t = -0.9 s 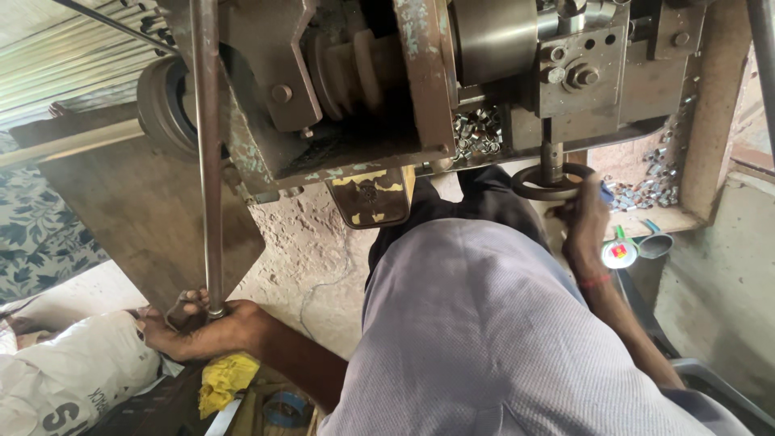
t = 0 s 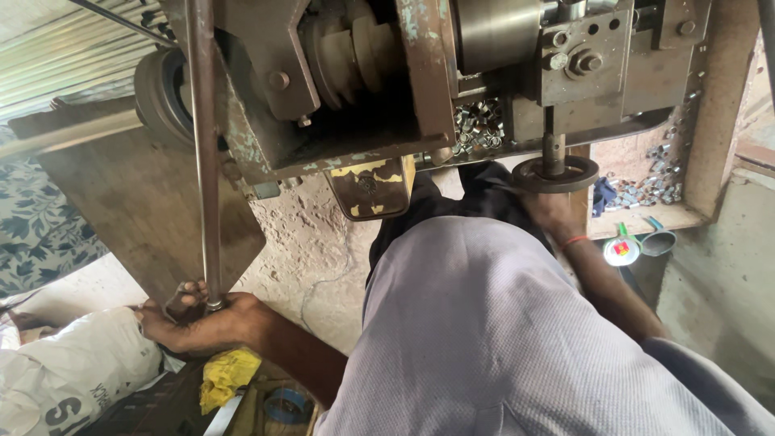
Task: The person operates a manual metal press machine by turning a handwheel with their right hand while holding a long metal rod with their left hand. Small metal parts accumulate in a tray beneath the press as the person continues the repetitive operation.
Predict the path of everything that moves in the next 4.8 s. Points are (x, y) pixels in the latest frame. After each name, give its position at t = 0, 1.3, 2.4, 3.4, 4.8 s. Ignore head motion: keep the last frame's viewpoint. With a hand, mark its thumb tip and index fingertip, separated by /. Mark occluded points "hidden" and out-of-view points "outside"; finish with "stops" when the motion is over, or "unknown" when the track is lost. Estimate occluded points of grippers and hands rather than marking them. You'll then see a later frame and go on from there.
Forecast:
right hand: (520, 182)/(523, 179) (555, 179)/(543, 203) (575, 175)/(572, 172) (523, 190)/(524, 179) (583, 193)/(571, 196)

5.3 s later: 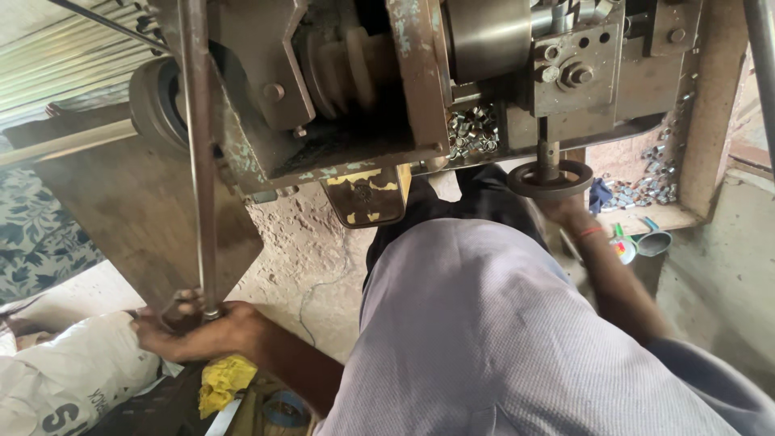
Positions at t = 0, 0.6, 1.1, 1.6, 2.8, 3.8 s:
right hand: (527, 186)/(524, 175) (551, 188)/(537, 201) (624, 167)/(582, 201) (532, 185)/(528, 181) (525, 204)/(525, 200) (536, 181)/(534, 190)

